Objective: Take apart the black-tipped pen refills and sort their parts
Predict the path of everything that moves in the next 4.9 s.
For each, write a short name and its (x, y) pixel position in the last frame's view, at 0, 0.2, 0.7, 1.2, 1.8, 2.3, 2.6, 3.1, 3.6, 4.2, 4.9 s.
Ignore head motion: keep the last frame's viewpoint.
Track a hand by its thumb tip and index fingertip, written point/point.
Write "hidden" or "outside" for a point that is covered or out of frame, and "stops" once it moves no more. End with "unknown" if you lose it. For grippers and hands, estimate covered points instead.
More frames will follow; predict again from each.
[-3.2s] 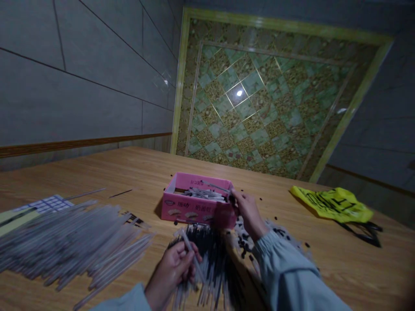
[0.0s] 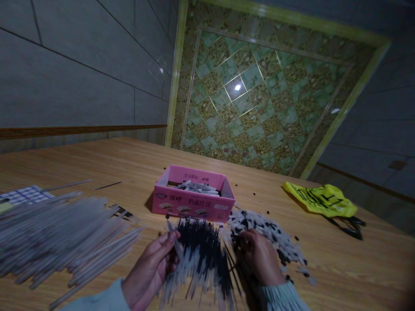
translucent pen barrel: (175, 241) (177, 243) (176, 241) (182, 231) (185, 230) (184, 232) (185, 233) (185, 235) (186, 236) (186, 238) (186, 240)
small black pen tip: hidden hidden hidden hidden (205, 240) (206, 243) (207, 245) (209, 248) (206, 251) (209, 252) (210, 251)
left hand: (179, 238)/(178, 236) (181, 239)/(179, 238) (180, 236)/(178, 240) (185, 229)/(185, 234) (190, 227)/(189, 228) (191, 231)/(188, 231) (191, 231)/(189, 231) (191, 233)/(187, 233) (194, 234)/(187, 234) (194, 236)/(187, 238) (195, 237)/(188, 239)
right hand: (247, 244)/(238, 242) (245, 249)/(236, 249) (243, 246)/(240, 241) (242, 244)/(239, 244) (208, 248)/(206, 242) (208, 252)/(206, 242) (207, 253)/(208, 249) (210, 252)/(210, 251) (207, 256)/(208, 254) (209, 251)/(209, 253) (213, 250)/(210, 261)

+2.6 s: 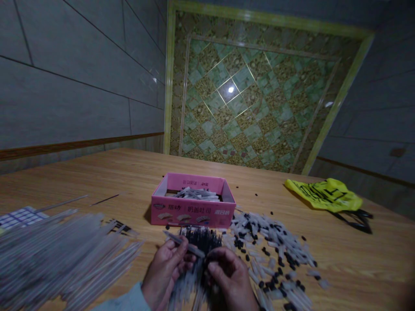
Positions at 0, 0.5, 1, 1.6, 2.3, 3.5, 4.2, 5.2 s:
translucent pen barrel: (185, 244) (185, 247) (186, 248) (187, 251) (187, 252) (187, 251) (185, 249) (196, 240)
left hand: (191, 242)/(189, 242) (192, 244)/(188, 244) (194, 245)/(188, 246) (194, 248)/(188, 249) (196, 248)/(189, 251) (195, 249)/(189, 250) (194, 247)/(187, 246) (194, 251)/(203, 246)
right hand: (209, 266)/(210, 260) (212, 264)/(213, 262) (210, 268)/(211, 265) (211, 262)/(212, 264) (216, 261)/(214, 274) (214, 261)/(217, 286) (235, 247)/(230, 239) (220, 253)/(214, 248)

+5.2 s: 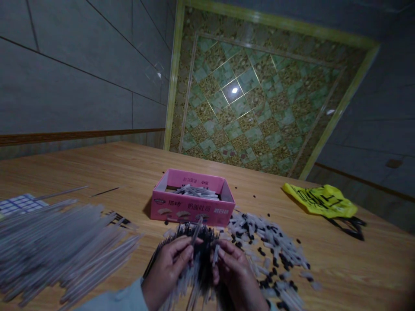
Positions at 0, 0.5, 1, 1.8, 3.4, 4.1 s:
translucent pen barrel: (195, 236) (203, 248) (206, 248) (204, 254) (213, 224) (190, 186)
translucent pen barrel: hidden hidden hidden hidden (137, 227) (194, 254)
translucent pen cap: (216, 254) (224, 242) (225, 243) (219, 250) hidden hidden
left hand: (194, 247)/(202, 243) (194, 252)/(204, 250) (195, 254)/(203, 254) (191, 258)/(200, 264) (137, 227)/(132, 232) (196, 242)/(195, 246)
right hand: (219, 249)/(213, 245) (228, 245)/(227, 236) (229, 244)/(230, 238) (219, 253)/(219, 247) (238, 232)/(239, 229) (229, 230)/(226, 229)

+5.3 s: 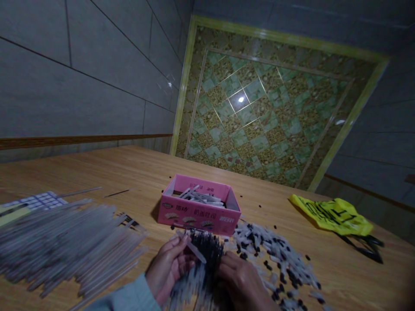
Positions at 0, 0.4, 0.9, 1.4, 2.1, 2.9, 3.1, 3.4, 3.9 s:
translucent pen barrel: (193, 248) (190, 245) (201, 258) (203, 263) (199, 253) (202, 260) (201, 262) (202, 264) (202, 267)
black pen refill: hidden (241, 254) (238, 253) (222, 258) hidden hidden hidden hidden hidden
small black pen tip: hidden hidden hidden hidden hidden (222, 256) (219, 261) (219, 263) (217, 265)
left hand: (192, 240)/(190, 242) (193, 241)/(195, 243) (196, 262)/(209, 259) (199, 267)/(212, 265) (197, 258)/(205, 252) (196, 264)/(207, 263) (193, 266)/(205, 267) (194, 268)/(206, 269) (195, 270)/(206, 274)
right hand: (224, 279)/(216, 288) (246, 252)/(243, 250) (253, 251)/(251, 246) (227, 262)/(222, 255) (250, 260)/(243, 263) (225, 261)/(222, 257) (222, 264)/(223, 263) (221, 265)/(221, 264) (221, 266)/(220, 266)

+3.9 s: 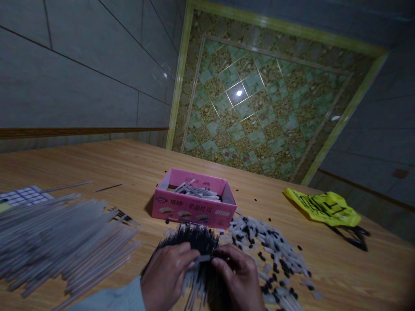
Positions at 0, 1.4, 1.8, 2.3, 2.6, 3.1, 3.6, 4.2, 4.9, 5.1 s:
translucent pen barrel: (196, 259) (198, 261) (194, 247) (187, 247) (182, 239) (185, 241) (187, 245) (189, 250) (200, 235) (205, 230)
translucent pen cap: hidden hidden hidden hidden (223, 247) (204, 258) (207, 259) (207, 262) hidden hidden
left hand: (189, 263)/(201, 266) (189, 265)/(201, 266) (189, 252)/(198, 246) (191, 233)/(189, 233) (184, 229)/(183, 229) (183, 230)/(181, 230) (188, 235)/(181, 238) (195, 241)/(182, 243) (190, 250)/(188, 237) (133, 251)/(140, 241)
right hand: (216, 258)/(214, 258) (212, 259)/(213, 272) (229, 243)/(223, 238) (234, 246)/(230, 250) (221, 248)/(221, 240) (206, 263)/(206, 257) (211, 263)/(207, 260) (210, 267)/(211, 269) (219, 252)/(219, 258) (221, 245)/(222, 250)

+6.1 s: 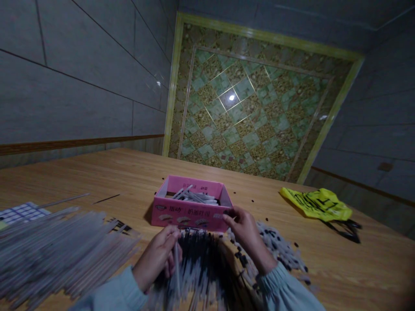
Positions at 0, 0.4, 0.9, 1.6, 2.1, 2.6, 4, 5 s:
translucent pen barrel: (176, 257) (188, 252) (176, 241) (181, 247) (181, 247) (187, 250) (184, 245) (186, 250)
black pen refill: hidden hidden (221, 249) (225, 264) (228, 256) (208, 257) hidden hidden
small black pen tip: hidden hidden hidden hidden hidden hidden (216, 247) (209, 258)
left hand: (183, 231)/(181, 240) (191, 246)/(187, 237) (177, 235)/(180, 237) (181, 240)/(183, 241) (181, 241)/(183, 240) (186, 242)/(189, 245) (186, 243)/(187, 243) (191, 248)/(184, 247)
right hand: (225, 216)/(223, 217) (238, 287)/(223, 286) (221, 253)/(217, 252) (222, 266)/(221, 263) (224, 261)/(223, 260) (210, 264)/(209, 245) (217, 253)/(218, 243) (209, 264)/(209, 261)

